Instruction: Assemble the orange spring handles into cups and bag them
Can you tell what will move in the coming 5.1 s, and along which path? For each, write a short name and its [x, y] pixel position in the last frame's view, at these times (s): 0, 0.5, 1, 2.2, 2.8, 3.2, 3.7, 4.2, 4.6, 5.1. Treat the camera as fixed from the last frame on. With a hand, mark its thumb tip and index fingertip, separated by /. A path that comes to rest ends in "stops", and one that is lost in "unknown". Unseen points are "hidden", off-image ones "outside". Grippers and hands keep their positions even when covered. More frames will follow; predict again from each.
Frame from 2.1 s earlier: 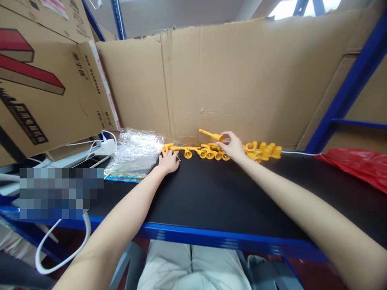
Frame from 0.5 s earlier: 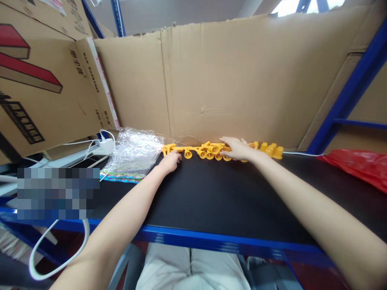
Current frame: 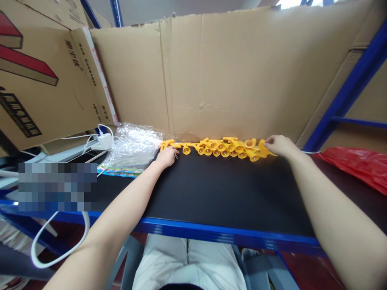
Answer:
orange plastic cup: [263, 146] [264, 154] [266, 164] [217, 160] [214, 161] [214, 161] [210, 160] stops
orange T-handle with metal spiral: [168, 147] [168, 147] [169, 147] [180, 157] [188, 160] stops
left hand: [174, 156]/[179, 155] [174, 155]/[179, 154] [174, 155]/[175, 153] [184, 159]/[179, 156] [189, 162]/[186, 158] [189, 162]/[186, 158] [193, 163]/[188, 161] [189, 163]/[189, 158] stops

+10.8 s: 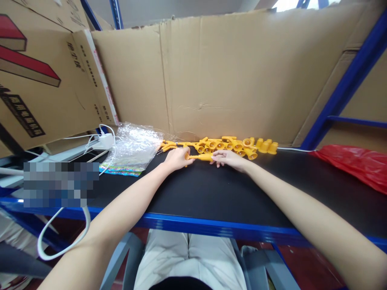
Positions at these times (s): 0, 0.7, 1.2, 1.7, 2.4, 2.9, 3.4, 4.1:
orange plastic cup: [206, 157] [206, 157] [205, 157] [205, 157] [206, 157] [205, 157] [205, 156] [237, 136]
orange T-handle with metal spiral: [190, 157] [190, 158] [190, 157] [190, 158] [190, 158] [190, 157] [190, 156] [227, 127]
left hand: [194, 160]/[189, 156] [194, 160]/[189, 156] [194, 160]/[189, 156] [194, 160]/[189, 156] [195, 160]/[189, 156] [195, 160]/[189, 156] [194, 159]/[190, 154] [188, 153]/[188, 149]
right hand: [212, 158]/[210, 158] [211, 155]/[213, 162] [211, 159]/[208, 153] [210, 157]/[208, 158] [211, 157]/[208, 156] [211, 159]/[208, 154] [211, 157]/[210, 153] [239, 141]/[236, 133]

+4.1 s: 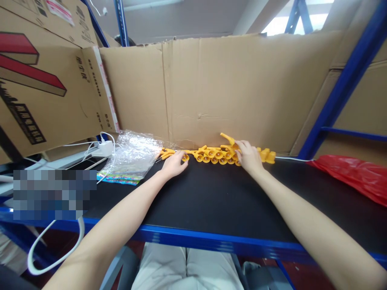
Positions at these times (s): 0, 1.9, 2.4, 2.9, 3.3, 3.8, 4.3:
orange T-handle with metal spiral: [225, 136] [224, 146] stops
orange plastic cup: [257, 154] [257, 154] [254, 151] [251, 136] [222, 153] [219, 169] [215, 170]

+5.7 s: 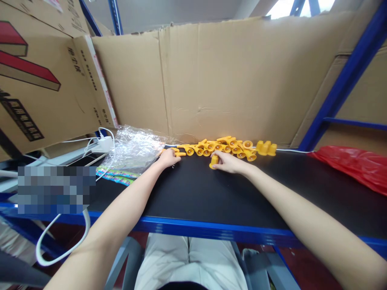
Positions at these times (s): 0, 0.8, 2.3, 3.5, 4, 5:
orange plastic cup: [214, 162] [214, 159] [211, 162] [207, 159] stops
orange T-handle with metal spiral: [177, 153] [182, 165] [191, 161] [189, 158] stops
left hand: [179, 158]/[175, 160] [182, 159]/[177, 159] [192, 164]/[191, 161] [189, 162]/[189, 155] [190, 161]/[189, 155] [194, 160]/[189, 154]
right hand: [213, 166]/[212, 159] [214, 163]/[213, 160] [209, 164]/[206, 159] [210, 154]/[210, 158] [211, 162]/[210, 156] [210, 158]/[210, 157]

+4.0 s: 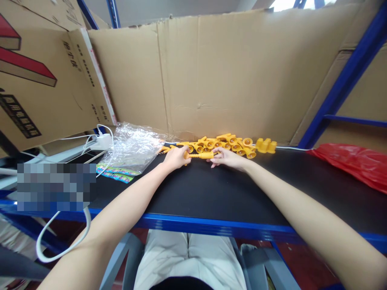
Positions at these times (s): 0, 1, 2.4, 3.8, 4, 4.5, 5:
orange plastic cup: [206, 155] [206, 155] [205, 156] [237, 129] [229, 128] [206, 139] [204, 145]
orange T-handle with metal spiral: [189, 155] [189, 155] [190, 155] [219, 127] [218, 124] [200, 129] [199, 140]
left hand: [190, 159]/[188, 152] [193, 157]/[188, 152] [194, 158]/[190, 151] [176, 154]/[169, 150] [176, 154]/[171, 151] [177, 155]/[174, 152] [178, 156]/[174, 153]
right hand: [211, 159]/[209, 153] [210, 156]/[210, 155] [210, 153]/[213, 161] [233, 127]/[239, 127] [223, 130]/[230, 125] [206, 142]/[202, 136] [206, 138]/[206, 126]

